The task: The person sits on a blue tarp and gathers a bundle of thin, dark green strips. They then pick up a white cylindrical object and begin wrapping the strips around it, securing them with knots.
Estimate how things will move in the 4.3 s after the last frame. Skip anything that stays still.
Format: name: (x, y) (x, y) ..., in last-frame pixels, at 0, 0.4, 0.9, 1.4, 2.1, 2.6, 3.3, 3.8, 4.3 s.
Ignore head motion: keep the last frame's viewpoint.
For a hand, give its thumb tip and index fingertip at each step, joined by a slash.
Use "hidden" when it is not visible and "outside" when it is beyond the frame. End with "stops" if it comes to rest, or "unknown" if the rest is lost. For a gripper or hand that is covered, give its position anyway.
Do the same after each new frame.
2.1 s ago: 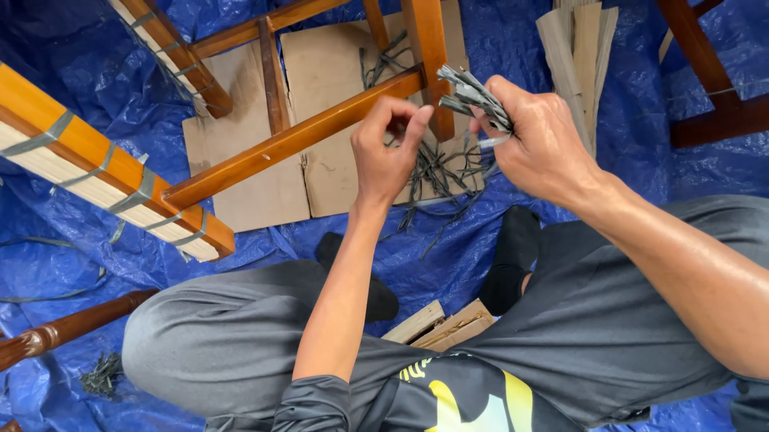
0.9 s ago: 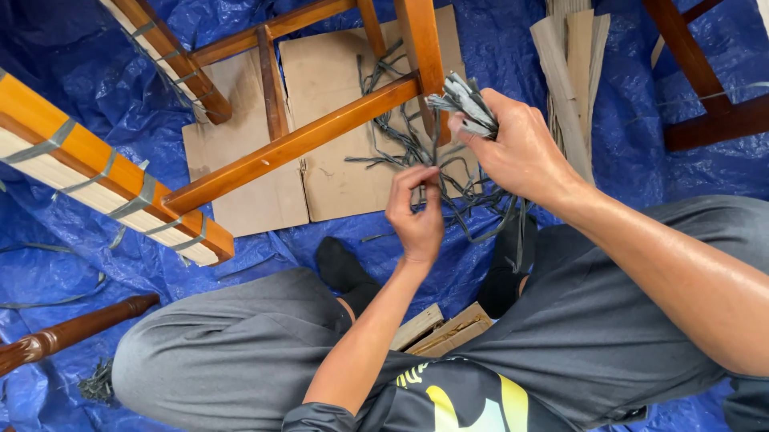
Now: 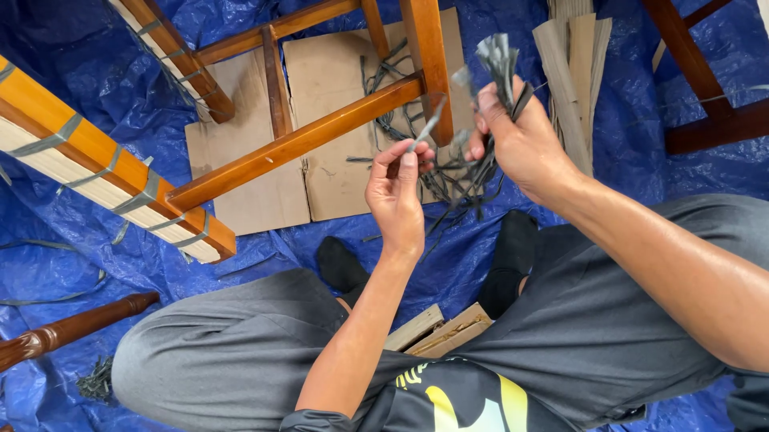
large bundle of dark green strips: (497, 114) (494, 130) (513, 116) (520, 111) (532, 105) (493, 147) (544, 103) (547, 105) (524, 121)
left hand: (409, 157)/(412, 145) (450, 175)/(453, 171) (454, 183)/(459, 176) (419, 201)/(416, 192) (421, 184)/(421, 177) (460, 182)/(457, 177) (476, 194)/(473, 190) (414, 237)/(407, 225) (410, 179)/(394, 167)
right hand: (483, 95)/(483, 104) (480, 99)/(469, 122) (504, 71)/(492, 96) (496, 96)/(479, 83) (512, 83)/(506, 84) (471, 118)/(464, 152) (533, 52)/(519, 83) (535, 52)/(526, 86) (502, 74)/(510, 104)

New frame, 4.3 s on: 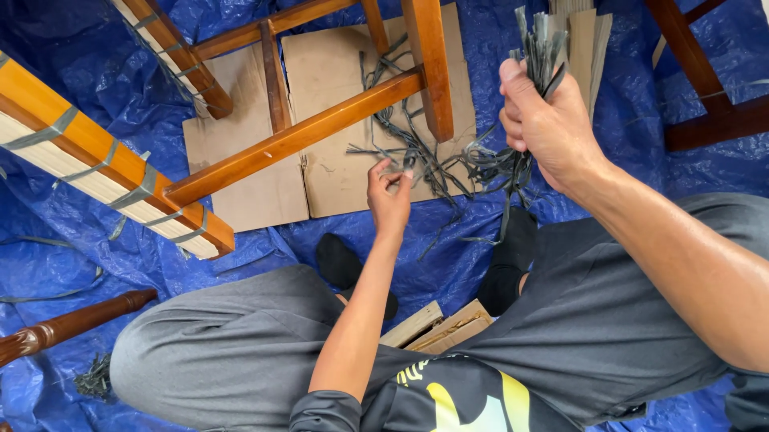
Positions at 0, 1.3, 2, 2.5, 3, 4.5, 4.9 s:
large bundle of dark green strips: (526, 114) (532, 102) (569, 98) (568, 107) (540, 94) (560, 97) (579, 98)
left hand: (409, 173)/(393, 161) (479, 188)/(475, 177) (430, 171)/(429, 164) (422, 227)/(423, 203) (420, 173)/(421, 167) (445, 204)/(450, 196) (446, 239)/(447, 230)
right hand: (504, 65)/(512, 97) (529, 51)/(509, 73) (594, 11)/(565, 64) (530, 69)/(555, 76) (517, 72)/(525, 119) (554, 40)/(538, 69) (582, 31)/(567, 76)

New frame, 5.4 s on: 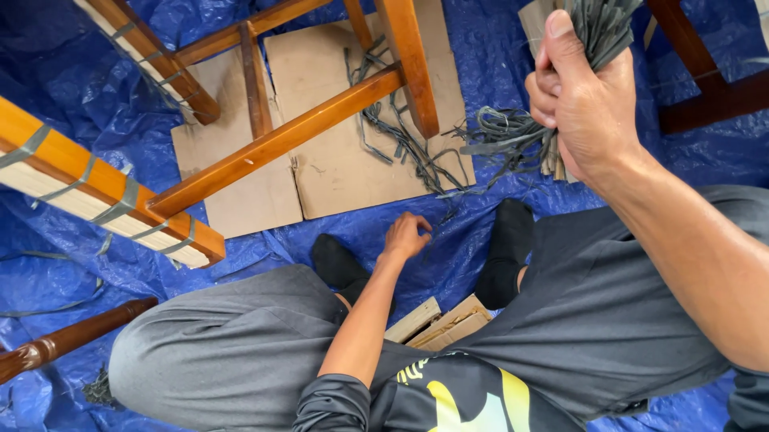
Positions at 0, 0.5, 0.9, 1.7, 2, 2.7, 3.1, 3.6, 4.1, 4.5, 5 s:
large bundle of dark green strips: (565, 90) (560, 87) (551, 73) (457, 133) (460, 130) (520, 92) (572, 74) (623, 31) outside (573, 23) (464, 175)
small tangle of dark green strips: (392, 132) (392, 132) (392, 132) (392, 132) (392, 132) (392, 132) (392, 132) (419, 90) (409, 138) (389, 185) (359, 185)
left hand: (427, 235)/(428, 228) (433, 235)/(434, 227) (417, 180)/(423, 167) (431, 157)/(415, 145) (411, 151)/(401, 141) (402, 179)/(402, 167) (395, 156)/(397, 148) (418, 92)/(404, 66) (436, 151)/(429, 120) (419, 174)/(410, 164) (414, 193)/(401, 180)
right hand: (559, 19)/(551, 67) (553, 18)/(548, 67) (530, 34)/(525, 84) (432, 156)/(436, 145) (436, 144)/(440, 146) (497, 83)/(507, 121) (550, 50)/(551, 98) (610, 12)/(596, 67) outside/(593, 34) outside/(550, 48) (442, 151)/(442, 179)

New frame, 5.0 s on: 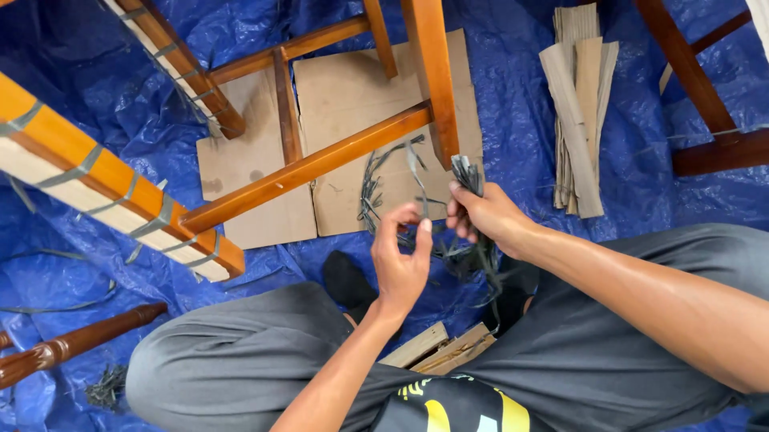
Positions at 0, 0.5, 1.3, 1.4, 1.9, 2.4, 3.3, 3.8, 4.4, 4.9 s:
large bundle of dark green strips: (473, 210) (485, 167) (486, 141) (479, 148) (460, 161) (501, 133) (562, 135) (489, 140) (480, 150) (491, 142)
small tangle of dark green strips: (373, 204) (373, 204) (414, 223) (415, 219) (374, 204) stops
left hand: (426, 225)/(414, 212) (441, 257)/(437, 252) (403, 179)/(402, 173) (409, 161)/(406, 157) (425, 140)/(425, 128) (402, 194)/(397, 191) (420, 186)/(411, 172) (454, 192)/(452, 165) (410, 161)/(415, 158) (365, 215)/(356, 210)
right hand: (454, 186)/(452, 212) (474, 131)/(453, 151) (463, 125)/(456, 154) (455, 134)/(446, 160) (437, 170)/(436, 171) (485, 120)/(487, 154) (526, 126)/(546, 145) (466, 148)/(484, 153) (460, 156)/(480, 162) (472, 143)/(475, 153)

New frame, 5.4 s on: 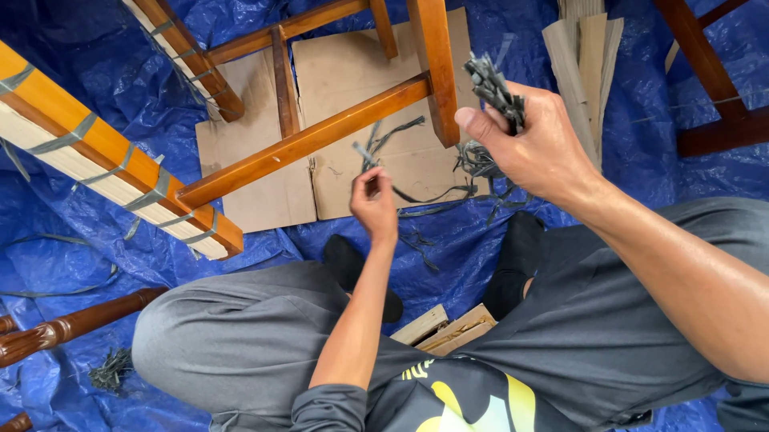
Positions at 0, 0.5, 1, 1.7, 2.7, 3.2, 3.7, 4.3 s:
large bundle of dark green strips: (497, 114) (473, 126) (508, 109) (514, 113) (751, 71) outside (590, 91) (579, 82)
small tangle of dark green strips: (375, 168) (375, 168) (374, 180) (381, 174) (509, 139) hidden hidden hidden
left hand: (384, 174)/(380, 170) (463, 162)/(443, 156) (385, 190)/(374, 178) (379, 166)/(371, 155) (517, 155)/(523, 154) (515, 138)/(511, 130) (577, 185)/(564, 182) (553, 161)/(549, 164)
right hand: (462, 116)/(507, 133) (450, 142)/(456, 134) (486, 93)/(496, 128) (483, 97)/(499, 118) outside/(737, 41) outside/(745, 4) (578, 5)/(585, 57) (572, 13)/(576, 11)

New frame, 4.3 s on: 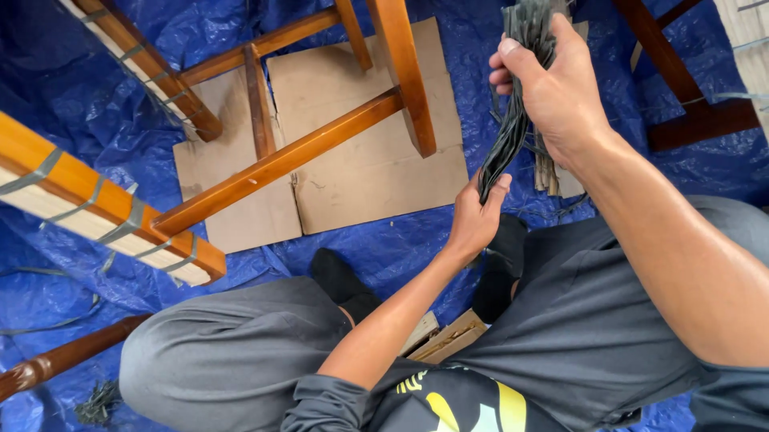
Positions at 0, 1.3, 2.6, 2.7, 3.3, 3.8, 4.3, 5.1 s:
large bundle of dark green strips: (519, 108) (462, 175) stops
small tangle of dark green strips: hidden (547, 156) (614, 175) (594, 143) (478, 229) stops
long whitish folded cardboard strip: (567, 180) (557, 111) (574, 89) (580, 63) (539, 29) (455, 193) (355, 203) (282, 176)
left hand: (508, 179)/(506, 181) (413, 205)/(391, 184) (340, 273)/(337, 226) (337, 269)/(332, 221) (375, 232)/(375, 188) (396, 237)/(340, 149) (301, 244)/(291, 215) (215, 222)/(222, 182)
right hand: (505, 48)/(509, 45) (557, 135)/(586, 119) (554, 118)/(538, 77) (569, 90)/(561, 55) (572, 6)/outside (445, 212)/(440, 201) (348, 214)/(336, 196) (323, 162)/(330, 135)

